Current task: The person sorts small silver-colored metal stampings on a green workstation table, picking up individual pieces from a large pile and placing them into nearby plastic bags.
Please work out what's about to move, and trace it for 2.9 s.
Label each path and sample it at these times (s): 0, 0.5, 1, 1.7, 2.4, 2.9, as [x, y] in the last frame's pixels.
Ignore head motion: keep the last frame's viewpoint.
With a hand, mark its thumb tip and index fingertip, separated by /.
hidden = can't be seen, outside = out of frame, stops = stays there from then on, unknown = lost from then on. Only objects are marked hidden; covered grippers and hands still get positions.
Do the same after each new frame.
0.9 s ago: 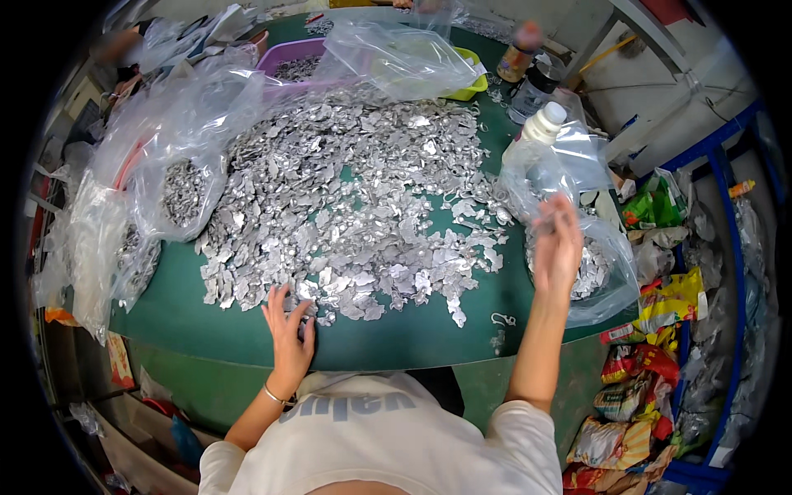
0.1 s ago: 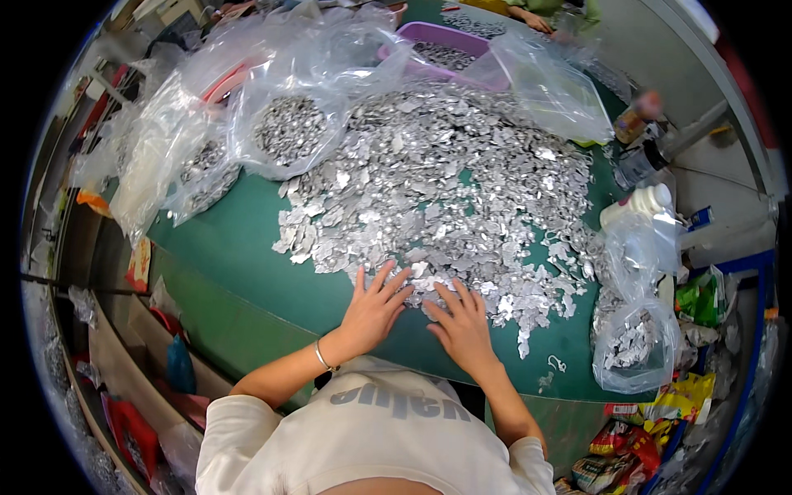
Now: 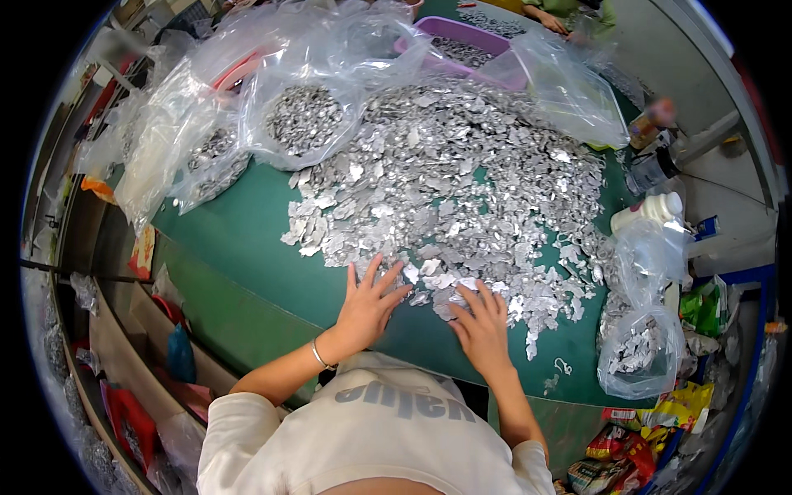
small cluster of silver metal stampings: [403, 272] [381, 283] [381, 280] [365, 307] stops
small cluster of silver metal stampings: [449, 301] [447, 309] [447, 311] [444, 316] [462, 320] [446, 318]
left hand: [389, 306]/[408, 289] [377, 306]/[387, 290] [379, 296]/[387, 283] [425, 344]/[450, 322] [445, 346]/[461, 327] [436, 346]/[450, 323]
right hand: [454, 324]/[452, 309] [437, 339]/[442, 310] [444, 338]/[453, 306] [484, 347]/[486, 333] [474, 353]/[486, 332] [461, 317]/[463, 295]

